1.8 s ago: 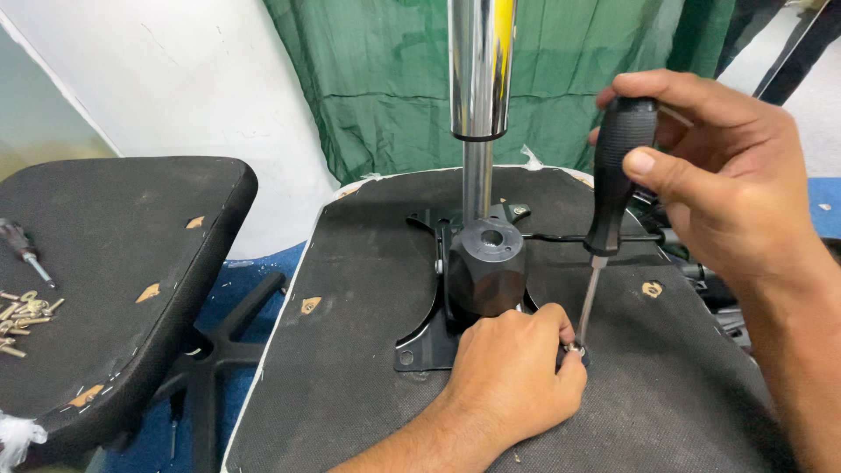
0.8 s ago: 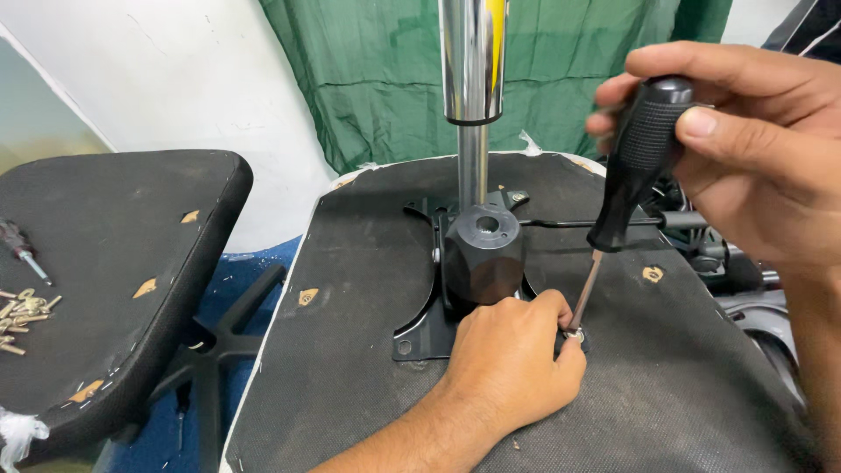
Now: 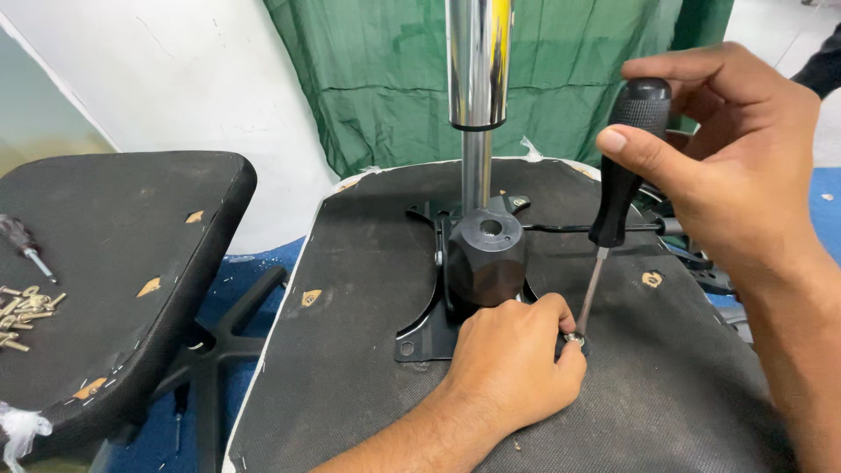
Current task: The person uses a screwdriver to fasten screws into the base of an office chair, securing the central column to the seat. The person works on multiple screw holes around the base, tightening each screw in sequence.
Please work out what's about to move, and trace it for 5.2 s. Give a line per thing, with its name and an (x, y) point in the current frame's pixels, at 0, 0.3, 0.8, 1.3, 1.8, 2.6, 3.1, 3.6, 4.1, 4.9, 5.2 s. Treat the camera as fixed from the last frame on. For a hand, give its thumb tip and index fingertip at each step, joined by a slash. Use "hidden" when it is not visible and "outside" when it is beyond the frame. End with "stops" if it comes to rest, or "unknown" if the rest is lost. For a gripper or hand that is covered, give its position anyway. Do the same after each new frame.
black-handled screwdriver: (619, 192) (619, 195) (618, 196) (621, 194) (618, 192) (621, 194) (604, 193) (600, 185) (607, 184) (610, 191) (603, 193)
right hand: (610, 139)/(636, 81) (627, 153)/(629, 78) (629, 155)/(620, 73) (642, 149)/(641, 72) (603, 137)/(610, 67) (630, 131)/(615, 74) (617, 143)/(600, 77) (606, 156)/(605, 80) (618, 157)/(613, 71) (602, 162)/(607, 81) (612, 183)/(602, 82)

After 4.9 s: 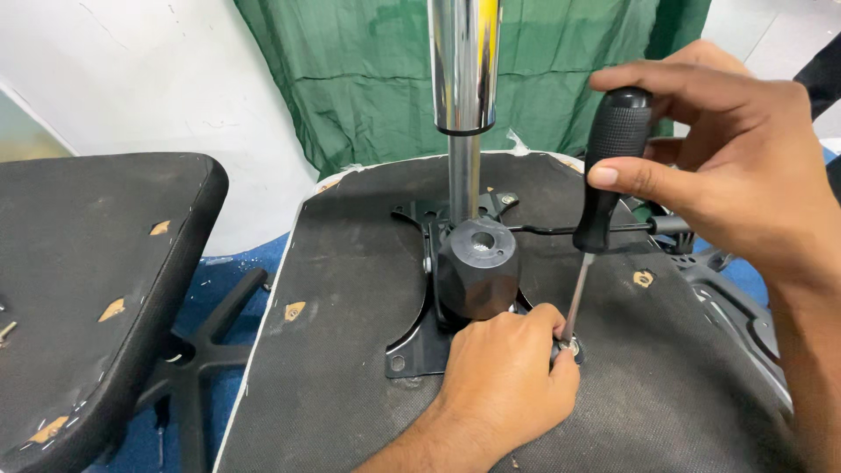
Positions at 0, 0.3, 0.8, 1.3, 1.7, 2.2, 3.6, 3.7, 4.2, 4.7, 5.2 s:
black-handled screwdriver: (602, 198) (596, 203) (607, 211) (620, 215) (607, 203) (615, 202) (604, 216) (598, 220) (616, 209) (596, 209) (621, 210)
left hand: (571, 357)/(554, 340) (569, 356)/(554, 340) (572, 357)/(558, 341) (568, 353)/(553, 333) (565, 350)/(549, 337) (563, 351)/(549, 333) (564, 347)/(555, 339) (566, 347)/(554, 342) (561, 340)/(554, 338) (563, 347)/(554, 333) (562, 350)/(553, 329)
right hand: (594, 169)/(599, 84) (605, 192)/(594, 87) (636, 193)/(616, 89) (669, 192)/(634, 92) (611, 187)/(607, 88) (615, 192)/(629, 87) (599, 214)/(621, 97) (623, 211)/(616, 109) (627, 193)/(648, 96) (617, 209)/(581, 90) (615, 210)/(635, 102)

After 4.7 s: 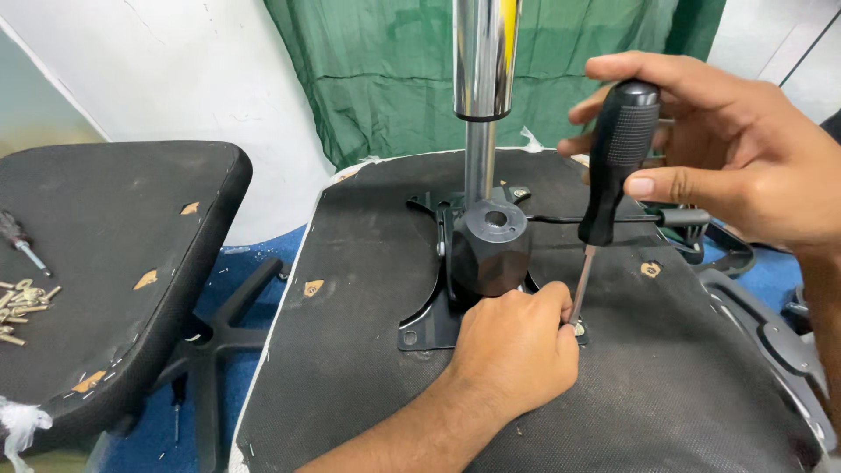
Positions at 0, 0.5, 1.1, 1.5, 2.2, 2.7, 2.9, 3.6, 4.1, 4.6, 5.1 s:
black-handled screwdriver: (606, 191) (630, 192) (627, 191) (644, 189) (618, 189) (619, 200) (607, 202) (612, 196) (629, 193) (621, 192) (628, 200)
left hand: (570, 331)/(561, 318) (569, 333)/(561, 314) (567, 336)/(560, 315) (571, 335)/(560, 317) (573, 331)/(569, 313) (573, 329)/(569, 315) (573, 321)/(565, 320) (583, 330)/(576, 325) stops
right hand: (626, 190)/(594, 74) (624, 192)/(646, 86) (639, 185)/(637, 76) (632, 168)/(659, 71) (613, 190)/(634, 80) (655, 196)/(633, 87) (637, 197)/(610, 90) (620, 191)/(611, 78) (618, 184)/(649, 72) (636, 165)/(605, 96) (626, 178)/(626, 102)

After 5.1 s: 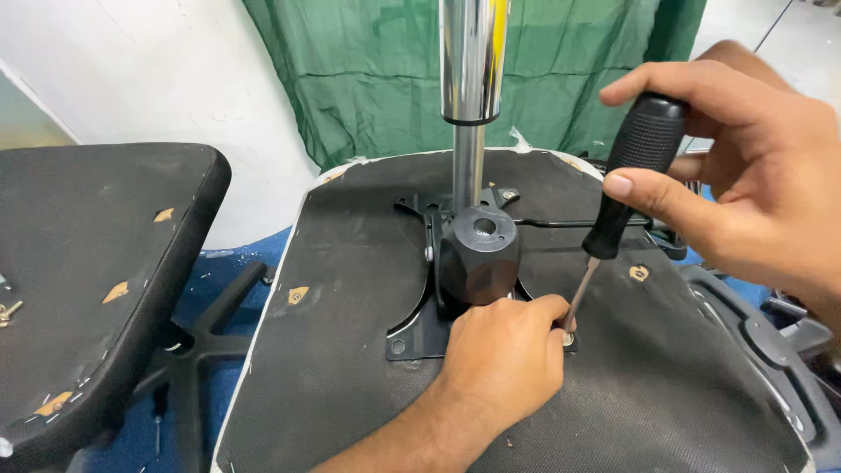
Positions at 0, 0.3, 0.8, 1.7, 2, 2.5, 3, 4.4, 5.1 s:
black-handled screwdriver: (618, 205) (613, 201) (634, 212) (575, 198) (575, 195) (565, 199) (535, 219) (583, 207) (561, 217)
black chair seat: (481, 327) (481, 327) (481, 327) (481, 327) (483, 327) (486, 335) (488, 374) (495, 358) (490, 358)
black chair mechanism with chrome column: (476, 250) (476, 250) (476, 250) (476, 250) (476, 250) (489, 254) (480, 270) stops
left hand: (565, 332)/(562, 331) (564, 332)/(560, 328) (551, 333)/(562, 330) (385, 349)/(363, 356) (280, 299)/(278, 315) (287, 355)/(297, 369) (329, 310)/(264, 255) (477, 214)/(453, 215) (468, 211)/(456, 215)
right hand: (615, 182)/(616, 107) (640, 173)/(607, 91) (624, 180)/(650, 104) (537, 171)/(573, 83) (537, 167)/(574, 80) (517, 165)/(534, 77) (479, 186)/(478, 95) (542, 140)/(555, 73) (506, 176)/(520, 89)

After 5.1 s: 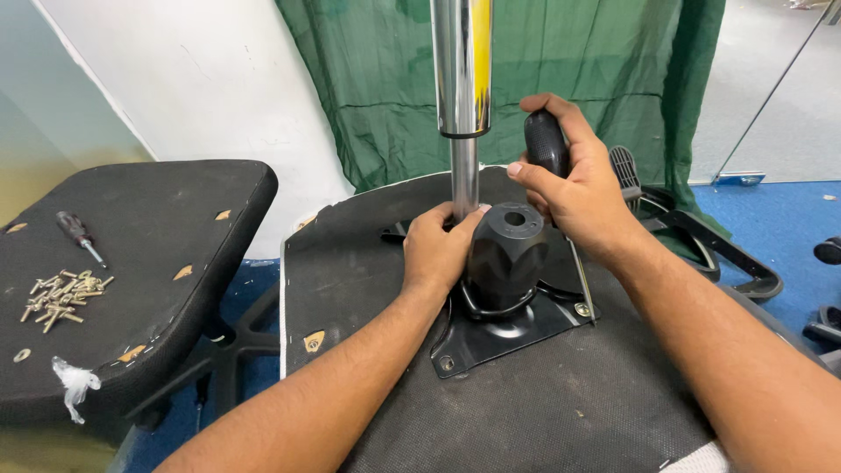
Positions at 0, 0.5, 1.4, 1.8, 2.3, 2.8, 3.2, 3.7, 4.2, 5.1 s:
black-handled screwdriver: (560, 208) (547, 221) (552, 243) (548, 244) (550, 244) (550, 245) (548, 244) (541, 249) (542, 255) (544, 255)
brass screw: hidden hidden (83, 306) (100, 296) hidden hidden hidden (356, 273) (441, 333) (445, 341)
small metal washer: hidden hidden hidden hidden hidden hidden hidden (364, 287) (445, 353) (447, 360)
left hand: (483, 207)/(472, 214) (492, 210)/(475, 208) (82, 298)/(51, 305) (101, 300)/(82, 302) (102, 252)/(99, 247) (101, 268)/(100, 261) (88, 249)/(80, 241) (356, 284)/(351, 271) (444, 349)/(433, 330) (449, 354)/(448, 332)
right hand: (514, 173)/(525, 104) (502, 189)/(501, 128) (501, 199)/(492, 162) (498, 198)/(489, 163) (499, 200)/(489, 161) (502, 200)/(493, 164) (499, 201)/(491, 162) (493, 201)/(480, 169) stops

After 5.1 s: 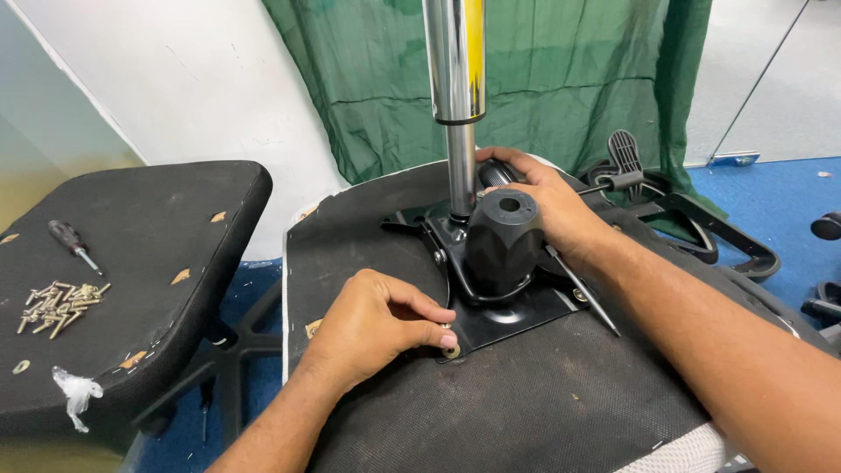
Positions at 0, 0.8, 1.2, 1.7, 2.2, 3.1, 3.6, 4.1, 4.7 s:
black-handled screwdriver: (541, 239) (542, 239) (542, 239) (544, 240) (542, 240) (542, 235) (561, 202) (568, 130) (408, 191)
left hand: (450, 341)/(449, 320) (445, 338)/(446, 321) (446, 338)/(449, 323) (440, 339)/(441, 325) (438, 340)/(432, 327) (453, 346)/(448, 335) (456, 359)/(451, 326) (452, 365)/(438, 335) (454, 346)/(438, 328)
right hand: (489, 192)/(474, 158) (491, 192)/(474, 160) (492, 191)/(474, 160) (494, 192)/(476, 159) (490, 191)/(474, 160) (490, 190)/(475, 159) (522, 148)/(521, 100) (581, 29)/(566, 45) (383, 137)/(372, 57)

